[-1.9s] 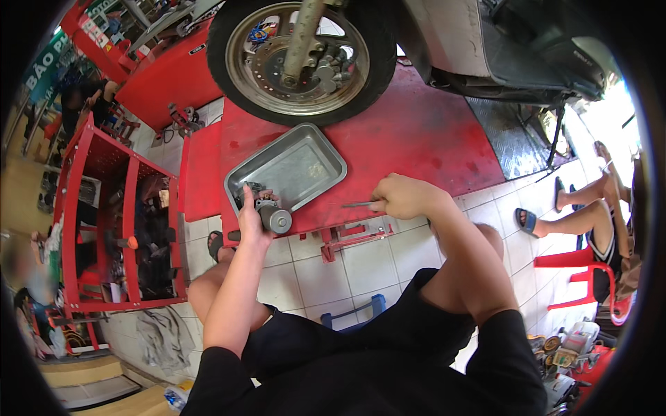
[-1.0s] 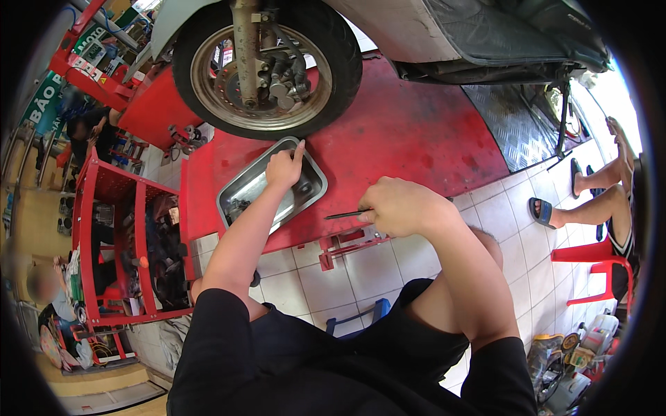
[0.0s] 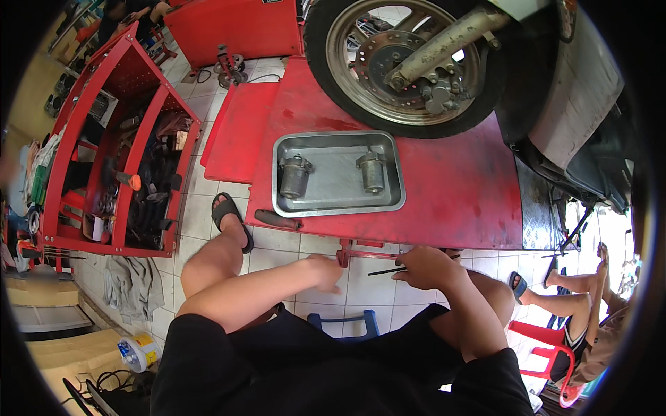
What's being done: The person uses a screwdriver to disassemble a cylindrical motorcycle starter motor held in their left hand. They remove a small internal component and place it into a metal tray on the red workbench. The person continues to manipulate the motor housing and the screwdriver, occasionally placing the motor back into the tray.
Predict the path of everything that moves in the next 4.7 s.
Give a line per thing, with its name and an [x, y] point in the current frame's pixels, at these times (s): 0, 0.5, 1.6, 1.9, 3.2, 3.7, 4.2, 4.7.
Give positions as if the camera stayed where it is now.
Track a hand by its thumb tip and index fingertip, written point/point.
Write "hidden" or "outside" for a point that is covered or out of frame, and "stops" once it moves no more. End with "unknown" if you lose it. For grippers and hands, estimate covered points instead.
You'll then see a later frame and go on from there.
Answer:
long black screwdriver shaft: [406, 268] [398, 275] [411, 265] hidden [389, 269] [387, 265] [384, 261] [391, 262]
left hand: [337, 292]/[329, 278] [332, 292]/[327, 276] [321, 292]/[319, 273] [325, 287]/[323, 266] [334, 292]/[334, 277] [334, 296]/[331, 279] [327, 296]/[324, 278] [327, 298]/[324, 280]
right hand: [397, 277]/[406, 269] [388, 284]/[399, 275] [397, 265]/[399, 265] [387, 258]/[387, 256] [395, 271]/[393, 266] [392, 274]/[389, 268] [387, 272]/[386, 268] [391, 270]/[394, 267]

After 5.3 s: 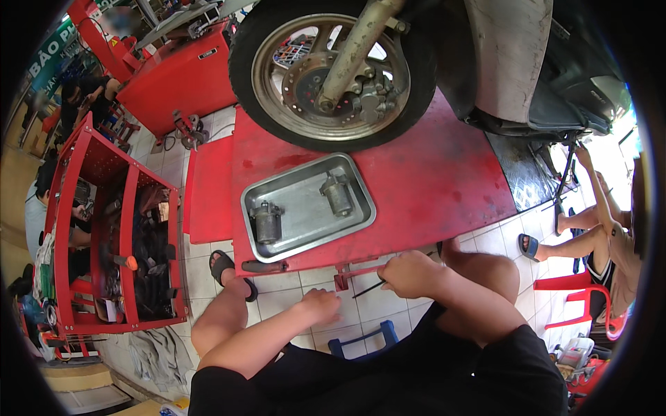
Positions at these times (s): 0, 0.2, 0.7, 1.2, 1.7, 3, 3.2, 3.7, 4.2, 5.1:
long black screwdriver shaft: [390, 279] [391, 275] [397, 236] [399, 208] [407, 211] [395, 232] [396, 255] [397, 260] [397, 260] [374, 230]
left hand: [339, 319]/[330, 306] [339, 320]/[332, 306] [343, 319]/[335, 307] [342, 322]/[332, 312] [342, 322]/[333, 310] [338, 319]/[331, 306] [338, 320]/[331, 307] [338, 319]/[330, 308] [339, 315]/[330, 303] [217, 213]/[255, 201]
right hand: [386, 289]/[392, 278] [387, 285]/[392, 274] [395, 240]/[394, 234] [403, 212]/[398, 212] [408, 215]/[408, 218] [404, 240]/[400, 238] [404, 257]/[402, 256] [399, 267]/[401, 265] [393, 268]/[400, 263] [373, 232]/[377, 237]

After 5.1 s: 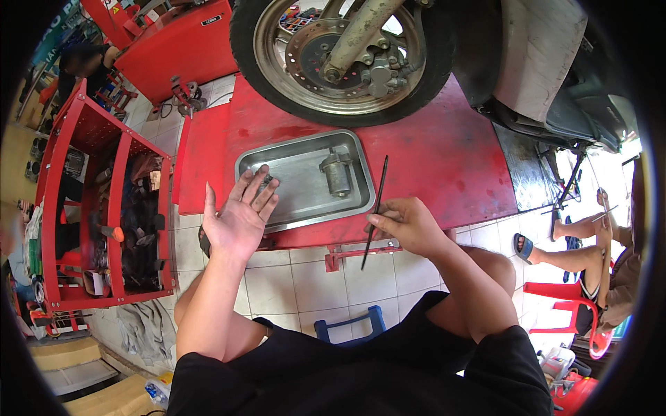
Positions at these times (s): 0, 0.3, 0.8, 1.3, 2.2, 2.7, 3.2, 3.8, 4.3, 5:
long black screwdriver shaft: [375, 213] [378, 208] [402, 178] [416, 159] [443, 145] [416, 126] [414, 135] [410, 146] [416, 173] [413, 150]
left hand: [208, 182]/[250, 171] [215, 181]/[262, 171] [235, 175]/[280, 172] [245, 171]/[291, 170] [251, 171]/[296, 173] [258, 172]/[299, 174] [263, 172]/[303, 176] [262, 175]/[301, 179] [274, 184]/[306, 193] [296, 192]/[326, 203]
right hand: [373, 215]/[376, 221] [377, 210]/[375, 210] [407, 164]/[394, 162] [416, 155]/[411, 156] [436, 137]/[436, 135] [403, 132]/[403, 130] [399, 135]/[405, 139] [395, 143]/[394, 151] [401, 179]/[398, 182] [416, 144]/[416, 148]

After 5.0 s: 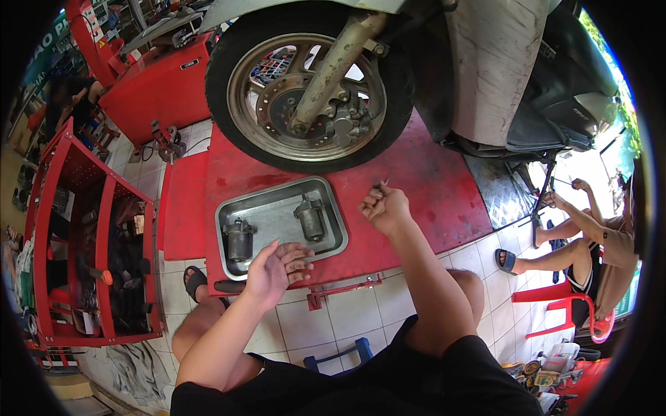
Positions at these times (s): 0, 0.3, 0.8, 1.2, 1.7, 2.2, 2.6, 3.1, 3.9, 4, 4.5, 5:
long black screwdriver shaft: [383, 188] [387, 183] [396, 179] [392, 180] [381, 177] [406, 175] [394, 184] [395, 193] [405, 197] [367, 216] [354, 218] [358, 210]
left hand: [274, 239]/[303, 247] [273, 239]/[301, 247] [273, 239]/[299, 244] [276, 241]/[301, 246] [277, 241]/[303, 247] [276, 242]/[302, 246] [278, 242]/[303, 247] [294, 256]/[312, 260] [284, 253]/[276, 248] [250, 236]/[236, 231] [255, 235]/[239, 229] [261, 250]/[246, 240]
right hand: [386, 181]/[386, 185] [389, 182]/[387, 184] [391, 178]/[387, 180] [382, 182]/[379, 182] [382, 178]/[376, 177] [395, 176]/[390, 175] [394, 180]/[388, 180] [381, 196]/[374, 200] [374, 222]/[366, 220] [355, 235]/[350, 235] [352, 237]/[355, 242] [356, 227]/[363, 234]

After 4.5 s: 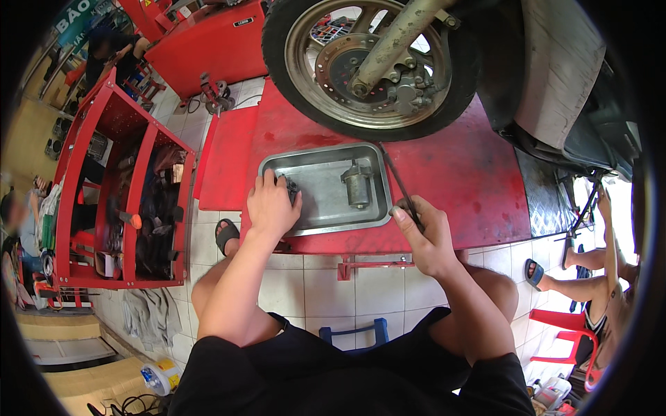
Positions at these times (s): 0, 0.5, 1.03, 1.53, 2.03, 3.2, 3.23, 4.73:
dark grey cylindrical starter motor: [283, 191] [281, 194] [281, 194] [284, 194] [296, 198] [297, 189] [294, 188] [292, 204]
long black screwdriver shaft: [404, 191] [410, 184] [407, 193] [408, 194] [406, 191] [385, 200] [384, 202] [360, 208]
left hand: [297, 194]/[281, 186] [301, 210]/[287, 198] [306, 215]/[284, 189] [316, 218]/[292, 191] [332, 226]/[317, 202] [285, 168]/[301, 161] [274, 166]/[295, 160] [274, 173]/[293, 179]
right hand: [399, 211]/[401, 216] [405, 201]/[409, 210] [406, 208]/[413, 214] [407, 210]/[414, 216] [406, 208]/[414, 214] [389, 211]/[383, 220] [384, 212]/[378, 222] [376, 220]/[362, 236]

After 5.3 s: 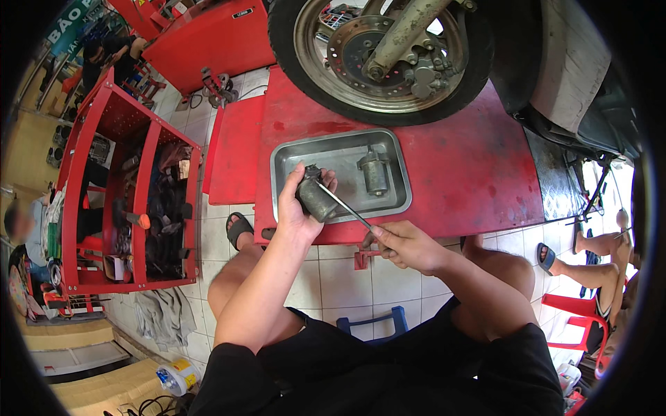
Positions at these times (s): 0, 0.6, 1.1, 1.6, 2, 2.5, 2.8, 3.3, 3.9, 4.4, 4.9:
long black screwdriver shaft: [357, 215] [355, 216] [356, 216] [357, 223] [361, 219] [361, 222] [358, 224] [358, 222] [365, 225] [360, 233] [361, 232]
left hand: [299, 164]/[312, 170] [302, 164]/[313, 170] [307, 165]/[317, 168] [308, 162]/[313, 167] [310, 164]/[318, 169] [316, 166]/[322, 169] [317, 166]/[323, 169] [316, 166]/[321, 168] [323, 168]/[325, 171] stops
right hand: [376, 228]/[367, 247] [374, 229]/[368, 251] [373, 230]/[372, 251] [364, 236]/[366, 242] [368, 219]/[365, 235] [364, 221]/[360, 234] [360, 227]/[355, 240] [360, 227]/[356, 232] [362, 234]/[356, 240] [363, 243]/[357, 237] [364, 238]/[359, 233]

